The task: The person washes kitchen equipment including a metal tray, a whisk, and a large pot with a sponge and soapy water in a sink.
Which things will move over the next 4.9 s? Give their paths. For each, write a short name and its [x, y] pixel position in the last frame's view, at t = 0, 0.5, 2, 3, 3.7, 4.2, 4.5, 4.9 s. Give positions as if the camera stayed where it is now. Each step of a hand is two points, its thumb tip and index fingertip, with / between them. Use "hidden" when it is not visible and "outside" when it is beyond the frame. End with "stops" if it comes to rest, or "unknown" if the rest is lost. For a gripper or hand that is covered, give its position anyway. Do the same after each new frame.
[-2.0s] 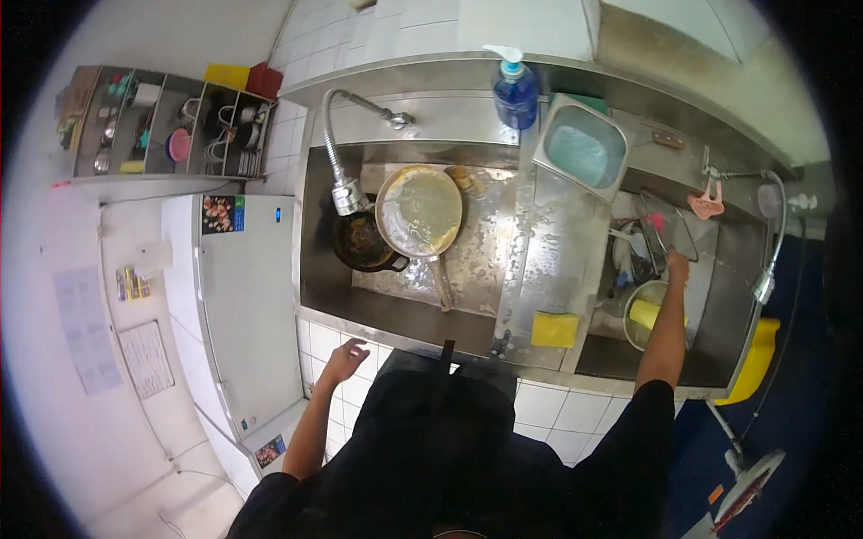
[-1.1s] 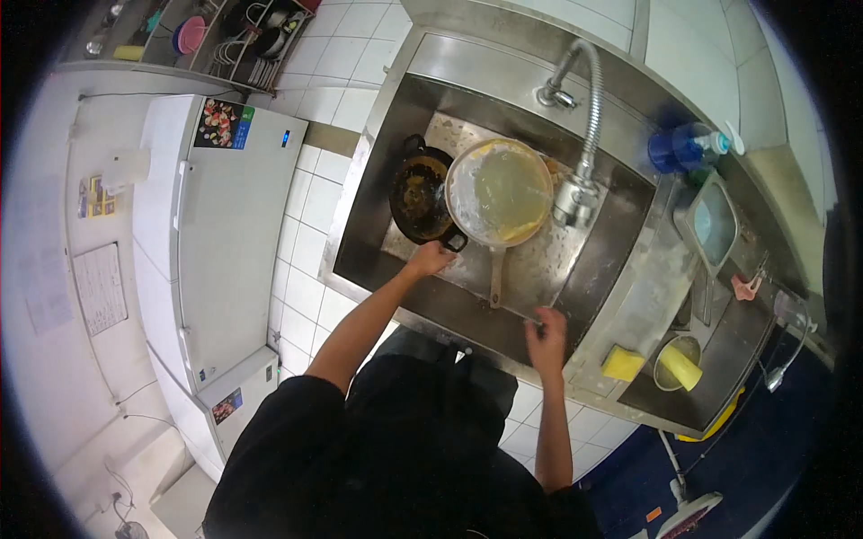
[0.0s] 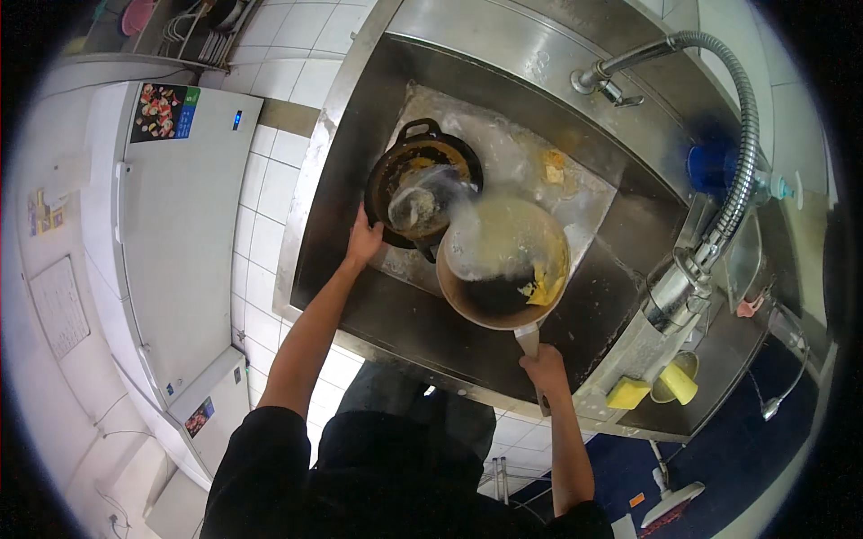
beige long-handled pan: [503, 263] [513, 300] [501, 197] [497, 205] [498, 204] [492, 202] [497, 204] [490, 203]
black two-handled pot: [423, 189] [452, 189] [461, 132] [457, 148] stops
left hand: [377, 223]/[363, 196] [412, 214]/[406, 193] [464, 265]/[461, 260] [507, 177]/[504, 165] [483, 153]/[455, 150] [533, 176]/[524, 166] [480, 138]/[475, 140] [527, 185]/[525, 181]
right hand: [526, 358]/[532, 353] [557, 403]/[564, 404] [497, 305]/[505, 295] [501, 304]/[507, 295] [497, 308]/[505, 291] [505, 307]/[510, 293] stops

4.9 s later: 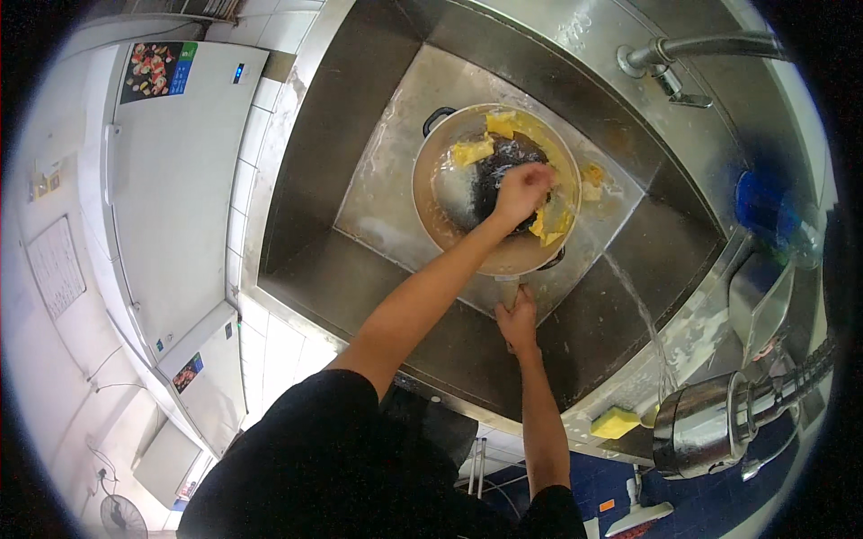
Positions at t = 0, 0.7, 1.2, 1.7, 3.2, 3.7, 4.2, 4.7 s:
beige long-handled pan: [495, 189] [504, 194] [500, 189] [514, 191] [508, 197] [521, 202] [522, 200] [519, 191]
left hand: [543, 171]/[541, 166] [498, 126]/[491, 123] [553, 179]/[553, 156] [540, 260]/[545, 245] [559, 215]/[559, 206] [548, 244]/[554, 231] [570, 233]/[574, 220] [593, 208]/[592, 191]
right hand: [502, 305]/[510, 289] [508, 306]/[515, 293] [511, 304]/[520, 294] [500, 305]/[512, 296] [522, 309]/[533, 300] [531, 314]/[543, 304] [532, 311]/[544, 302] [536, 308]/[545, 299]

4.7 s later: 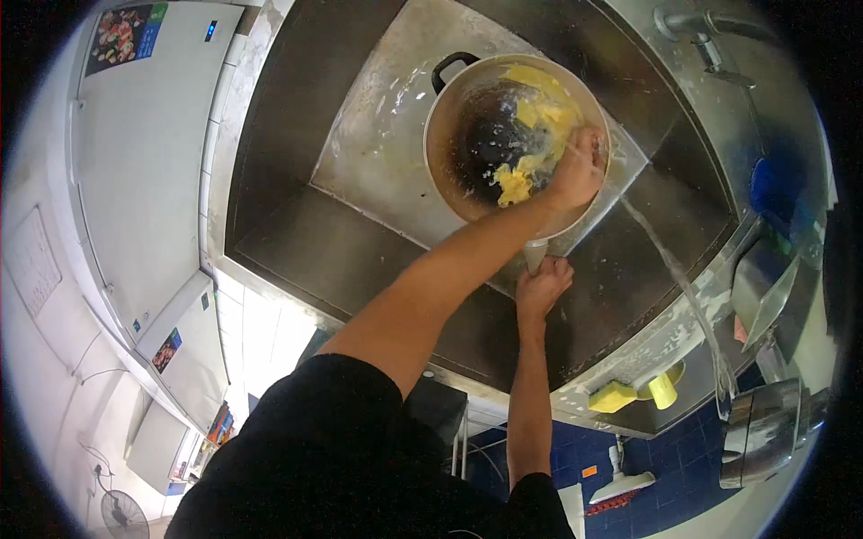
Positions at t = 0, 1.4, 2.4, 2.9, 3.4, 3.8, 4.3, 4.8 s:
beige long-handled pan: [516, 148] [498, 149] [509, 144] [505, 142] [509, 143] [507, 139] [502, 142] [487, 138]
left hand: [599, 171]/[600, 155] [567, 130]/[543, 96] [582, 142]/[578, 123] [567, 122]/[556, 93] [568, 133]/[552, 105] [565, 127]/[546, 92] [552, 85]/[522, 63] [537, 81]/[499, 62]
right hand: [531, 273]/[542, 264] [516, 278]/[526, 265] [505, 274]/[520, 260] [502, 271]/[516, 262] stops

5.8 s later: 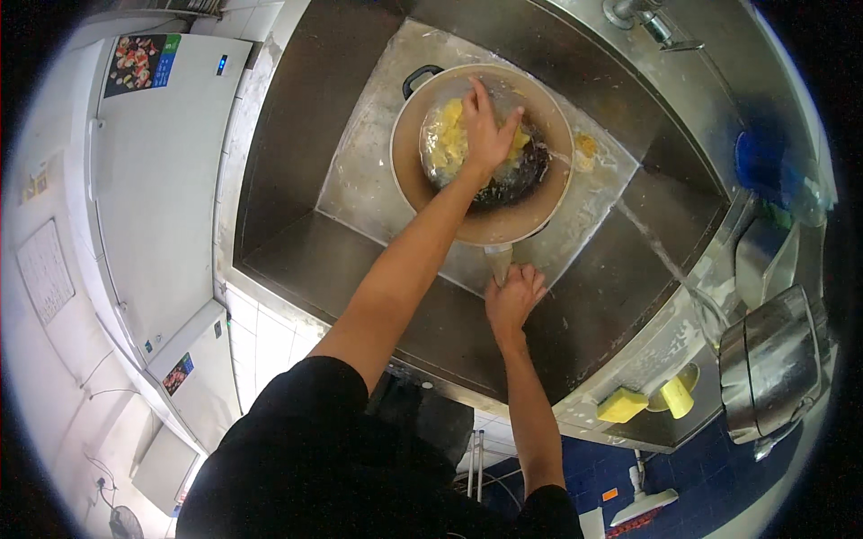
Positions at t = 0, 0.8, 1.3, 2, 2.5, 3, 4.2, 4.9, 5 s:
beige long-handled pan: [484, 156] [486, 155] [490, 155] [490, 155] [494, 156] [498, 159] [488, 160] [481, 177] [474, 188]
left hand: [522, 112]/[469, 78] [539, 141]/[525, 97] [539, 125]/[523, 97] [550, 135]/[529, 99] [548, 177]/[550, 150] [574, 206]/[566, 198] [525, 147]/[521, 129] [451, 153]/[433, 112] [397, 140]/[372, 107]
right hand: [493, 283]/[510, 270] [495, 282]/[510, 270] [498, 283]/[512, 271] [496, 281]/[511, 270] [497, 282]/[510, 272] [499, 284]/[515, 272] [485, 282]/[501, 273] [500, 308]/[512, 291] [512, 326]/[521, 310]

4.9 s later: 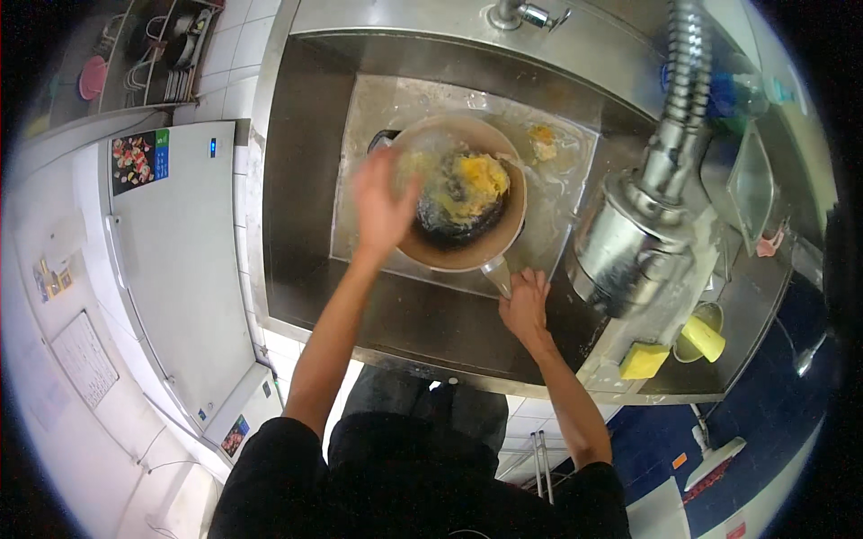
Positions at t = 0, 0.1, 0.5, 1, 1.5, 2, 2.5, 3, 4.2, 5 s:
beige long-handled pan: [456, 193] [452, 203] [481, 239] [512, 263] [478, 208] [441, 185] [454, 193] [457, 194] [443, 181] [446, 178]
yellow sponge: [643, 361] [643, 361] [643, 361] [643, 361] [643, 361] [643, 361] [643, 361] [635, 328] [499, 202] [497, 176]
left hand: [418, 181]/[394, 153] [374, 184]/[347, 162] [413, 224]/[420, 221] [482, 274]/[491, 269] [414, 227]/[414, 206] [399, 231]/[390, 231] [471, 255]/[478, 256] [512, 270]/[507, 269] [483, 278]/[488, 268] [486, 280]/[495, 269]
right hand: [505, 300]/[511, 283] [517, 313]/[522, 296] [582, 336]/[596, 320] [540, 375]/[596, 361] [535, 337]/[545, 320] [491, 288]/[501, 277] [654, 351]/[674, 355] [619, 327]/[653, 318] [506, 212]/[505, 203] [500, 187]/[500, 182]

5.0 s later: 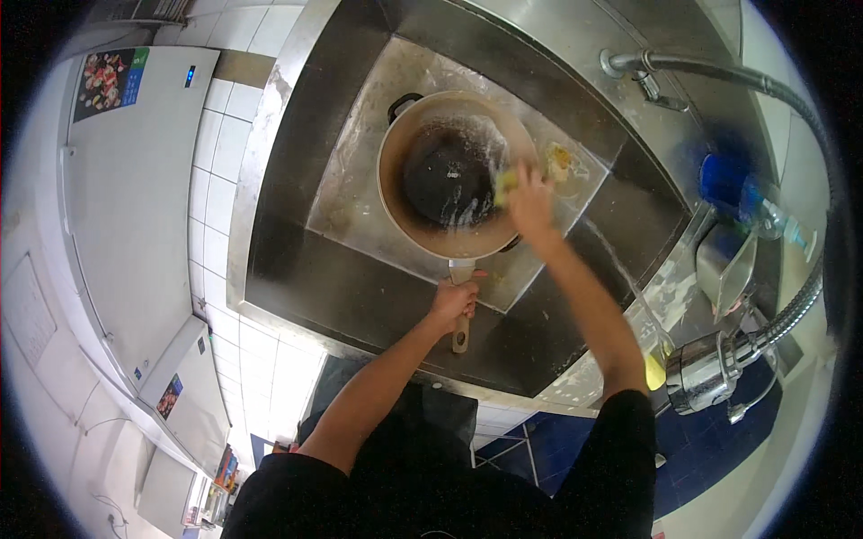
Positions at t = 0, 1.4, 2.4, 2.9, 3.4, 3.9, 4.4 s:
yellow sponge: [507, 187] [407, 139] [383, 206] [453, 84] [521, 205] [481, 122] [496, 152]
left hand: [474, 287]/[483, 277] [493, 294]/[490, 293] [482, 295]/[485, 288] [476, 292]/[487, 284] [479, 287]/[489, 280] [481, 290]/[494, 282] [485, 283]/[498, 274]
right hand: [507, 198]/[507, 193] [418, 138]/[427, 133] [394, 199]/[399, 194] [459, 104]/[452, 93] [523, 209]/[534, 199] [477, 137]/[478, 130] [481, 173]/[480, 160]

